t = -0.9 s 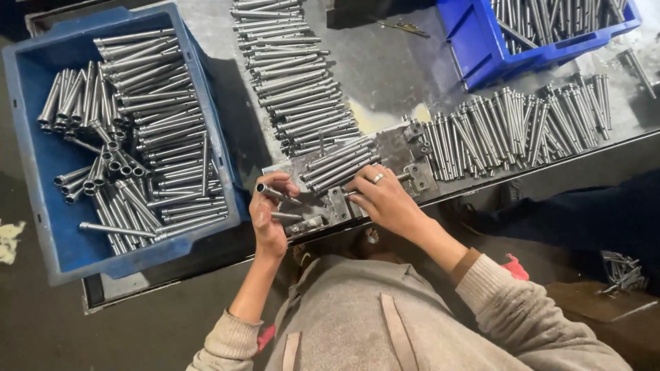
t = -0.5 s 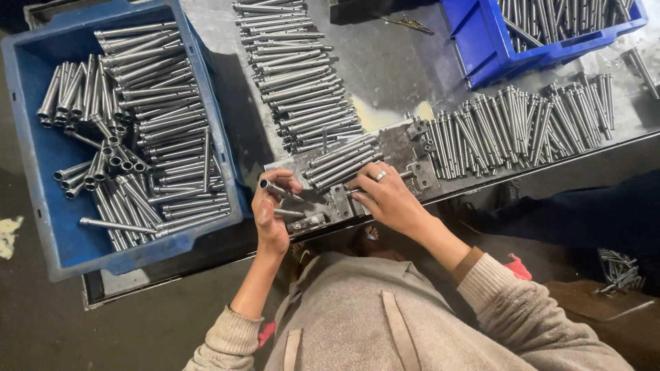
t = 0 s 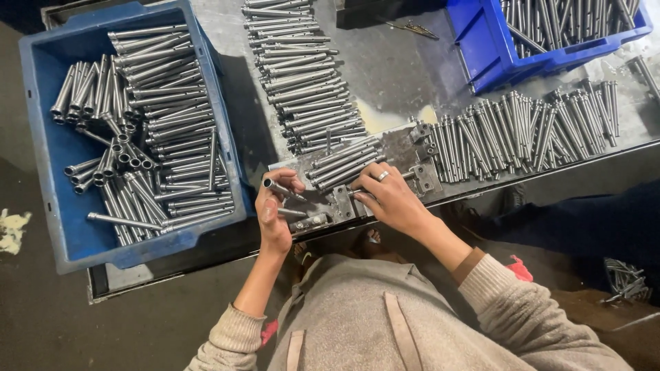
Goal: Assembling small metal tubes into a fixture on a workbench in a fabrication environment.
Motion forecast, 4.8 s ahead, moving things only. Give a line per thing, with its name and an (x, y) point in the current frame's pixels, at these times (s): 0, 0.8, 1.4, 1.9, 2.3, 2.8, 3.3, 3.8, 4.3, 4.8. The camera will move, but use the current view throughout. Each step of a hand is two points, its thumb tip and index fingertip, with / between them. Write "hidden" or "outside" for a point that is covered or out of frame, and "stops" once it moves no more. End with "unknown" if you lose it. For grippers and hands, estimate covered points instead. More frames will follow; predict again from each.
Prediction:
shiny steel tube: (284, 191) (284, 182) (318, 255) (317, 261) (314, 261) (386, 200) hidden hidden hidden hidden
shiny steel tube: (292, 212) (289, 217) (281, 215) (279, 215) (277, 216) (285, 212) (291, 211) (306, 200) (320, 262) (315, 267)
left hand: (266, 198)/(292, 173) (266, 226)/(283, 151) (258, 193)/(302, 173) (261, 193)/(305, 178) (259, 196)/(304, 181) (264, 193)/(309, 186) (263, 195)/(307, 186) (305, 210)/(304, 169) (255, 202)/(284, 162) (258, 200)/(293, 167)
right hand: (354, 195)/(355, 190) (468, 125)/(493, 102) (313, 232)/(304, 252) (314, 243)/(304, 263) (309, 245)/(301, 264) (365, 203)/(362, 198) (405, 212)/(406, 205) (323, 215)/(322, 182) (316, 233)/(307, 252) (308, 240)/(306, 259)

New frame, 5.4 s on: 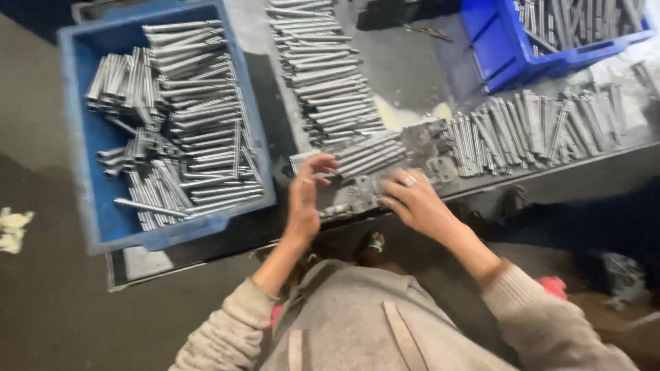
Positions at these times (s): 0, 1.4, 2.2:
left hand: (305, 181)/(333, 158) (147, 214)/(166, 212) (164, 206)/(179, 208)
right hand: (381, 200)/(384, 197) (194, 106)/(150, 23) (180, 89)/(158, 41)

